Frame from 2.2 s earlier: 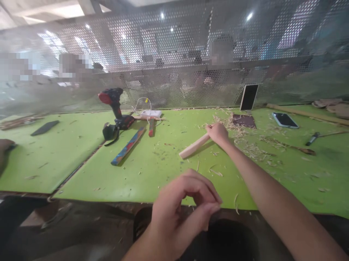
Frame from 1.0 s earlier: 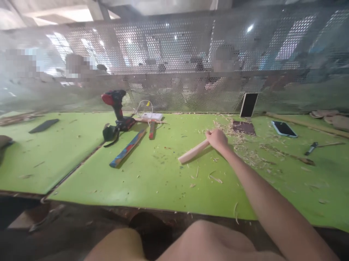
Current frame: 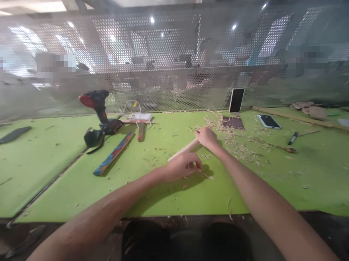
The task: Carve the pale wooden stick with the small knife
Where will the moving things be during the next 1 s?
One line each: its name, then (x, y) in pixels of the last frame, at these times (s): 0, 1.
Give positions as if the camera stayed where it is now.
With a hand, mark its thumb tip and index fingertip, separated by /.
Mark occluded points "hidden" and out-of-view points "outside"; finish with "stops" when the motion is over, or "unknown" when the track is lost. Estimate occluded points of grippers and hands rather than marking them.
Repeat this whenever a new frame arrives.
left hand: (200, 163)/(199, 170) (197, 156)/(187, 166)

